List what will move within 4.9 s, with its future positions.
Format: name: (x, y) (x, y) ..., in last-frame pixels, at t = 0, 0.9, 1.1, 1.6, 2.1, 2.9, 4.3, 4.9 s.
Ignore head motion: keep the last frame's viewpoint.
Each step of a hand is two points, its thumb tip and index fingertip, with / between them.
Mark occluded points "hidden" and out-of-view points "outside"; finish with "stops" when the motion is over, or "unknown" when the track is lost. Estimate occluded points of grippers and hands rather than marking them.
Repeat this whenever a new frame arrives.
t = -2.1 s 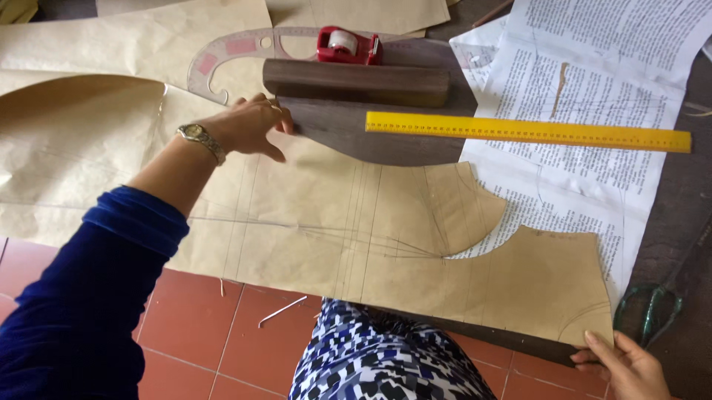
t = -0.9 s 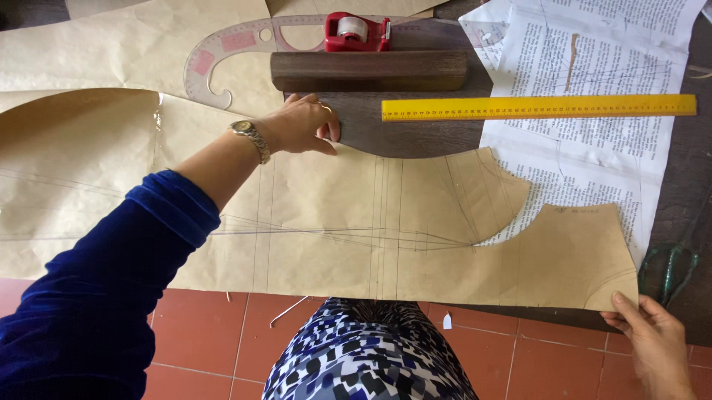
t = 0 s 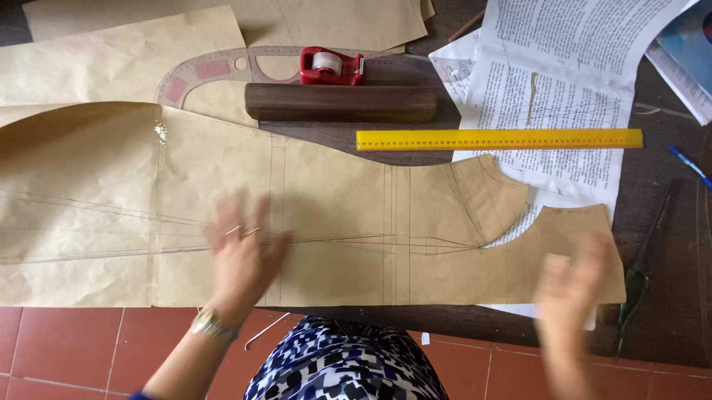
blue pen: (691, 167) (691, 167) (691, 167) (691, 167) (691, 167) (691, 167) (691, 167) (687, 130)
left hand: (290, 233)/(267, 193) (202, 218)/(181, 183) (206, 223)/(176, 189) (268, 247)/(241, 223) stops
right hand: (561, 257)/(594, 239) (445, 231)/(461, 196) (509, 225)/(528, 190) (526, 245)/(535, 207) (530, 246)/(537, 207) (530, 245)/(539, 207) (660, 170)/(658, 158) (679, 139)/(691, 131)

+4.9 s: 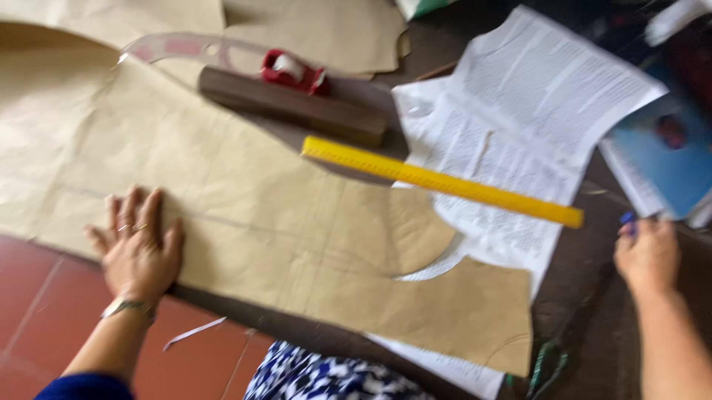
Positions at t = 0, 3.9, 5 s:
yellow straight ruler: (441, 182) (363, 215) (150, 183)
blue pen: (630, 224) (464, 262) (455, 319)
left hand: (177, 222)/(158, 193) (63, 121)/(41, 86) (141, 205)/(145, 168)
right hand: (622, 232)/(634, 227) (437, 257)/(451, 279) (479, 345)/(458, 295)

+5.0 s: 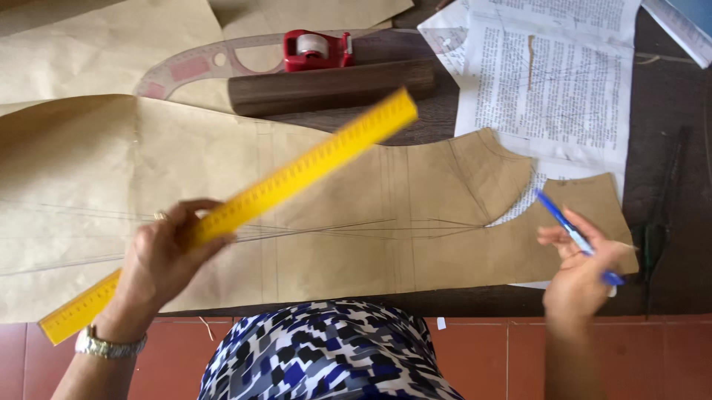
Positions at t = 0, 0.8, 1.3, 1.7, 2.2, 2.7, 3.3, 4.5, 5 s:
yellow straight ruler: (231, 217) (282, 255) (285, 254) (287, 248) (293, 244) stops
blue pen: (577, 237) (500, 254) (491, 254) (484, 251) stops
left hand: (231, 241)/(217, 203) (294, 268)/(298, 237) (296, 268)/(300, 237) (295, 261)/(295, 230) (285, 259)/(285, 235) (284, 256)/(285, 239) (283, 255)/(284, 239) (278, 252)/(282, 237) (276, 251)/(281, 236)
right hand: (627, 251)/(567, 213) (473, 262)/(479, 240) (457, 264)/(469, 242) (450, 264)/(463, 242) stops

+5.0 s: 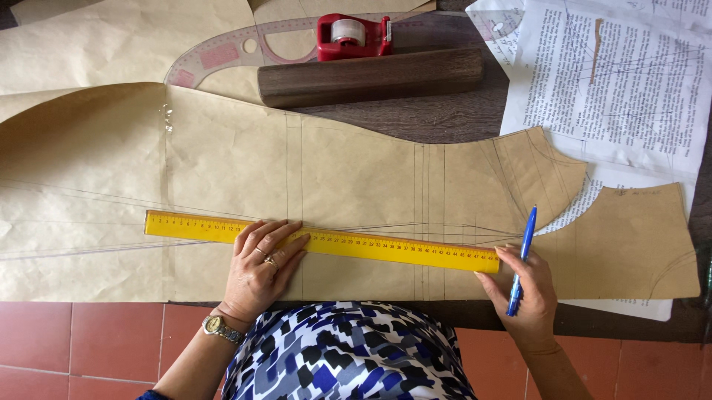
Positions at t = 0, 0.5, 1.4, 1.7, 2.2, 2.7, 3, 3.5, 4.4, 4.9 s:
yellow straight ruler: (323, 242) (280, 237) (270, 232) (268, 231) (269, 232) (270, 232) (270, 233) (278, 237) stops
blue pen: (523, 261) (464, 262) (470, 273) (465, 275) (463, 273) (463, 272) (462, 272) (458, 276) (464, 267) (462, 280)
left hand: (301, 250)/(307, 236) (228, 239)/(228, 224) (175, 229)/(114, 198) (173, 227)/(113, 198) (167, 226)/(116, 200) (160, 224)/(116, 201) (160, 225)/(114, 201) (157, 226)/(113, 203) (160, 223)/(110, 204) (169, 226)/(117, 202)
right hand: (481, 272)/(500, 251) (435, 273)/(443, 255) (447, 273)/(450, 263) (446, 276)/(444, 267) (445, 273)/(444, 264) (446, 275)/(442, 264) (444, 274)/(443, 265) (439, 273)/(439, 268) (449, 272)/(445, 268) (444, 276)/(443, 271)

